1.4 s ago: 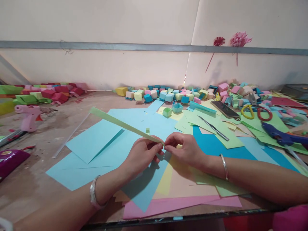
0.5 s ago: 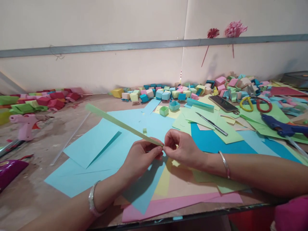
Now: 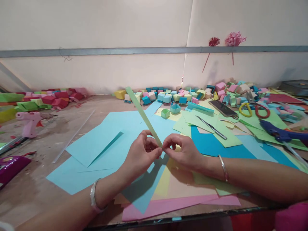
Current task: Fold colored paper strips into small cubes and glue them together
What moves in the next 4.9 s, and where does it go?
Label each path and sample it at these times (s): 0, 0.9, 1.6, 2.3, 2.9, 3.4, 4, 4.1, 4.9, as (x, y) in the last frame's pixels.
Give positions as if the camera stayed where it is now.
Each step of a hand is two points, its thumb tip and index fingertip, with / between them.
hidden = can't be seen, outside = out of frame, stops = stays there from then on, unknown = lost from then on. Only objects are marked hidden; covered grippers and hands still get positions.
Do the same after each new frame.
light green paper strip: (145, 119) (153, 114) (160, 125) (160, 128) (156, 128) (158, 116) (147, 176) (158, 179) (169, 189)
left hand: (164, 149)/(157, 138) (164, 145)/(155, 143) (162, 147)/(159, 148) (158, 146)/(161, 150) (166, 146)/(164, 153) (163, 147)/(163, 152) (167, 151)/(162, 151) (166, 151)/(163, 152) (164, 146)/(163, 148)

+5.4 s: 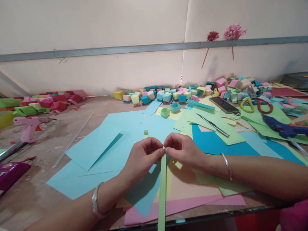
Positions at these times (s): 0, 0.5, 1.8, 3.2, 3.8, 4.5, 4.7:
light green paper strip: (163, 191) (165, 191) (170, 189) (162, 125) (155, 157) (164, 191) (161, 193)
left hand: (167, 149)/(163, 150) (168, 151)/(163, 151) (163, 144)/(157, 144) (166, 155)/(161, 151) (167, 153)/(162, 152) (164, 152)/(164, 151) (167, 152)/(163, 151)
right hand: (167, 151)/(166, 149) (167, 150)/(166, 150) (167, 149)/(160, 147) (165, 155)/(167, 152) (168, 154)/(166, 152) stops

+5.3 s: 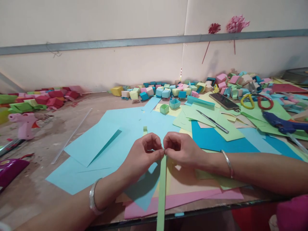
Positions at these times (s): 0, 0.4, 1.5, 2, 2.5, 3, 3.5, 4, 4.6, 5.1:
light green paper strip: (162, 191) (162, 186) (175, 128) (176, 134) (161, 124) (155, 136) (167, 181) (167, 177) (166, 182) (166, 175)
left hand: (166, 152)/(159, 149) (163, 143)/(154, 144) (166, 148)/(165, 144) (167, 148)/(165, 146) (166, 148)/(163, 145) (165, 149)/(162, 149) (163, 152)/(162, 150) (167, 149)/(162, 146) (168, 152)/(164, 147) (164, 142)/(157, 142)
right hand: (168, 151)/(166, 150) (166, 149)/(164, 152) (163, 147)/(163, 145) (161, 149)/(167, 141) (163, 149)/(166, 143) (166, 151)/(166, 149) (167, 150)/(164, 148) (168, 148)/(166, 149) (167, 151)/(165, 148) (167, 147)/(162, 149)

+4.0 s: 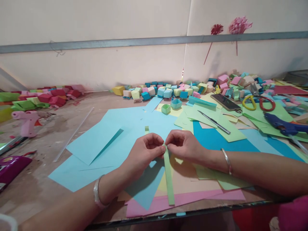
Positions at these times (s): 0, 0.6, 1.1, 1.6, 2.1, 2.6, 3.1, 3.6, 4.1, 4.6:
light green paper strip: (168, 176) (168, 181) (168, 174) (163, 132) (164, 128) (170, 138) (162, 154) (170, 168) (170, 175) (173, 157)
left hand: (169, 148)/(164, 145) (170, 151)/(166, 147) (166, 141)/(159, 141) (165, 142)/(160, 143) (169, 147)/(162, 140) (169, 147)/(166, 146) (168, 148)/(163, 147) (169, 147)/(164, 147) (168, 151)/(164, 150) (164, 143)/(162, 140)
right hand: (170, 147)/(167, 148) (169, 151)/(166, 147) (168, 146)/(163, 149) (166, 145)/(167, 144) (165, 146)/(170, 141) (165, 147)/(170, 144) (168, 148)/(166, 146) (169, 147)/(165, 148) (169, 149)/(167, 148) (169, 142)/(164, 145)

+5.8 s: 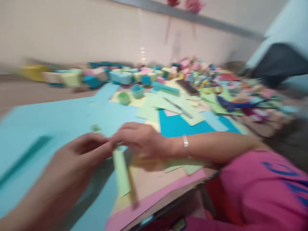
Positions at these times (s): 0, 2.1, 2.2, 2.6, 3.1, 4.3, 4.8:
light green paper strip: (121, 170) (108, 133) (104, 134) (103, 132) (128, 149) (127, 175) (124, 152)
left hand: (112, 149)/(107, 149) (117, 154)/(113, 143) (117, 152)/(111, 142) (118, 146)/(114, 143) (124, 153)/(119, 151) (130, 155)/(120, 155) (123, 144)/(113, 148)

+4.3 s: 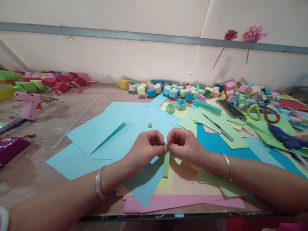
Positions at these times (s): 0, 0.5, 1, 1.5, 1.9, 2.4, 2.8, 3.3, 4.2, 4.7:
light green paper strip: (167, 164) (167, 145) (168, 134) (168, 136) (166, 134) (169, 145) (169, 149) (169, 155) (167, 137) (168, 140)
left hand: (171, 149)/(164, 147) (168, 139)/(160, 140) (169, 139)/(162, 139) (172, 145)/(164, 142) (171, 143)/(166, 141) (171, 145)/(168, 143) (171, 144)/(167, 141) (173, 145)/(166, 143) (169, 140)/(164, 138) (171, 145)/(167, 139)
right hand: (170, 147)/(169, 145) (170, 142)/(168, 145) (168, 140)/(171, 140) (170, 143)/(172, 141) (169, 143)/(169, 141) (173, 145)/(170, 143) (172, 142)/(169, 142) (170, 145)/(169, 142) (168, 141)/(171, 141) (168, 145)/(171, 145)

